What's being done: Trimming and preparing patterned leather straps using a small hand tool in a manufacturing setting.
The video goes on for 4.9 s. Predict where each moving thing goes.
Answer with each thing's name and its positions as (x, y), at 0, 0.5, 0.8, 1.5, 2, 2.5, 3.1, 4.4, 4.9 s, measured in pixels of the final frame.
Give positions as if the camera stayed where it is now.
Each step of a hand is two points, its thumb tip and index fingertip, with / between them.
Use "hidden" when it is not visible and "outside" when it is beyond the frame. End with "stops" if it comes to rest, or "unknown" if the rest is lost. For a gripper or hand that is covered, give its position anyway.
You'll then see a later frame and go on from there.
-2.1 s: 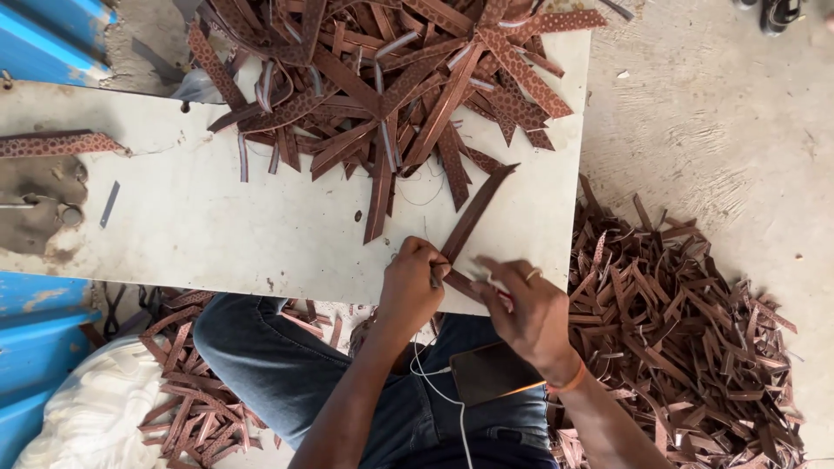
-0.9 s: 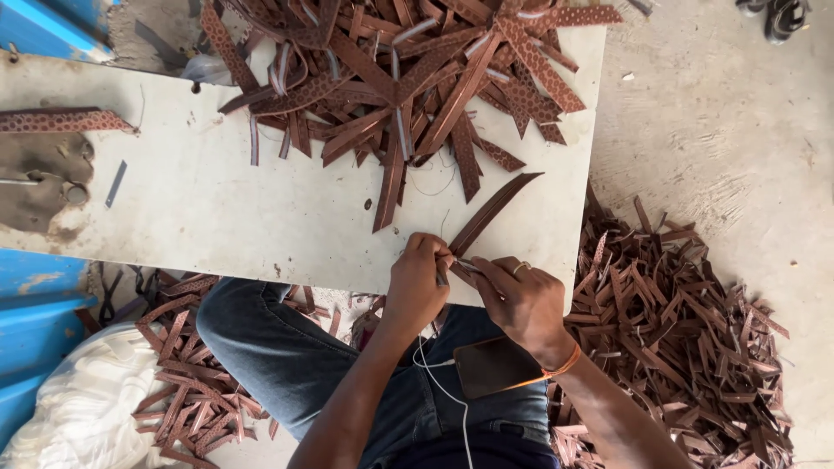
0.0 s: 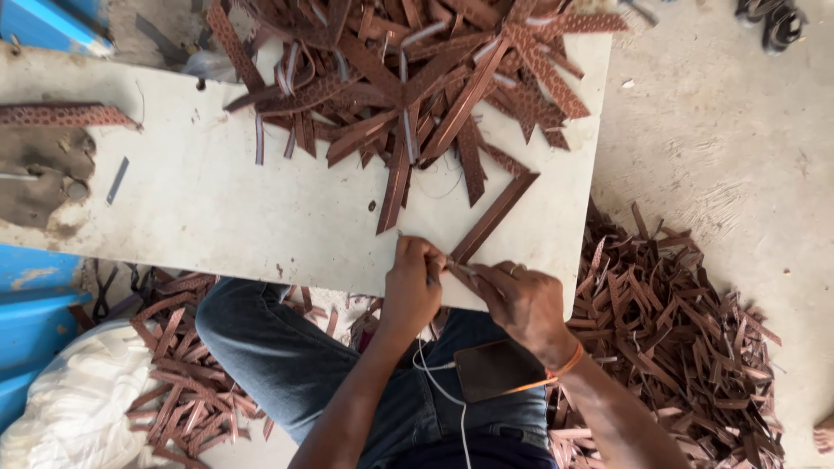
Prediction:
brown Y-shaped leather strap: (459, 257) (455, 255) (456, 255) (464, 253) (461, 250) (462, 251) (459, 253) (458, 253) (458, 280)
red-handled thread snips: (470, 274) (481, 280) (482, 282) (487, 281) (487, 277) (484, 274) (480, 275) (478, 272) (478, 299)
left hand: (439, 261)/(433, 261) (447, 265)/(443, 261) (453, 261)/(445, 242) (453, 274)/(451, 255) (449, 256)/(439, 257) (450, 263)/(444, 259) (445, 258)/(438, 260) (445, 259)/(436, 264) (423, 271)/(418, 271)
right hand: (478, 279)/(478, 270) (476, 281)/(476, 264) (476, 285)/(482, 260) (476, 285)/(483, 258) (479, 283)/(485, 259) (476, 275)/(477, 259) (473, 276)/(475, 259) (465, 271)/(477, 264) (470, 304)/(467, 294)

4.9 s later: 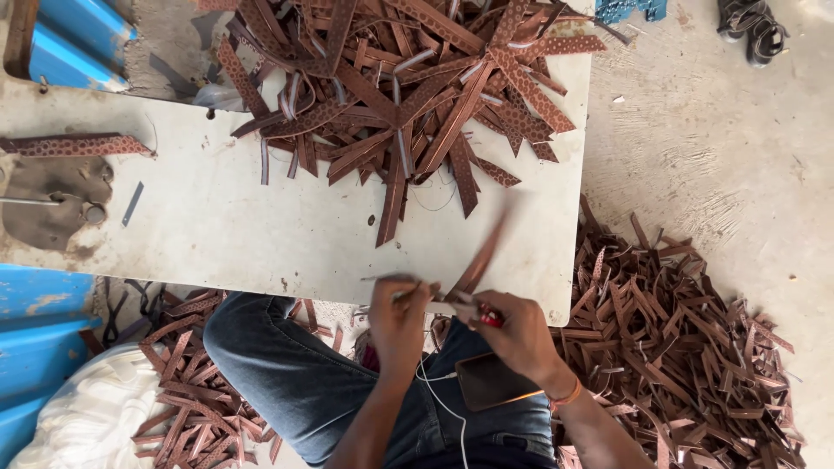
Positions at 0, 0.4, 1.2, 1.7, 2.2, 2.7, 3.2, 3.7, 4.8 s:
brown Y-shaped leather strap: (459, 293) (452, 302) (426, 280) (447, 290) (446, 266) (451, 269) (451, 266) (451, 266) (457, 304)
red-handled thread snips: (480, 311) (472, 321) (485, 337) (521, 318) (519, 298) (498, 300) (468, 285) (461, 284) (470, 327)
left hand: (425, 286)/(421, 286) (414, 307)/(412, 281) (407, 285)/(414, 284) (286, 312)/(292, 279) (435, 284)/(424, 264) (457, 276)/(438, 263) (439, 266)/(433, 263) (435, 265)/(433, 263) (443, 311)/(430, 315)
right hand: (471, 317)/(469, 307) (464, 330)/(461, 308) (471, 343)/(469, 325) (512, 328)/(500, 318) (501, 302)/(490, 307) (479, 300)/(492, 274) (458, 290)/(464, 277) (452, 284)/(461, 276) (453, 323)/(452, 312)

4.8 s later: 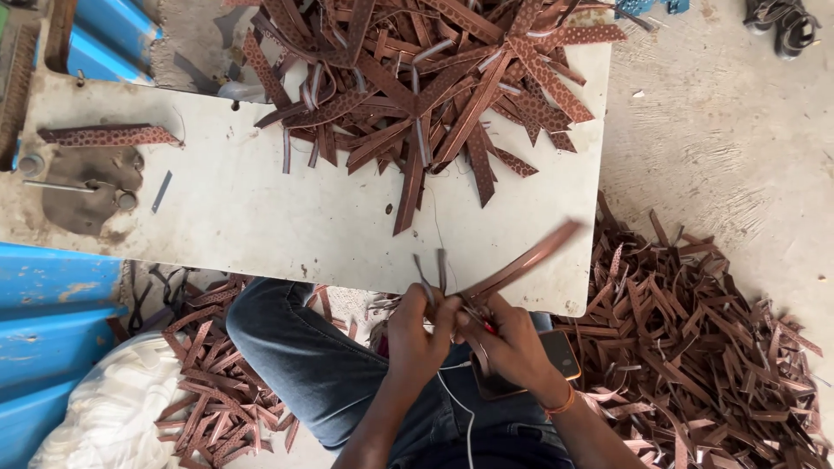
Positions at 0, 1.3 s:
red-handled thread snips: (482, 320) (537, 288)
left hand: (456, 304)/(442, 307) (396, 159)/(389, 123)
right hand: (465, 316)/(464, 305) (523, 274)/(512, 269)

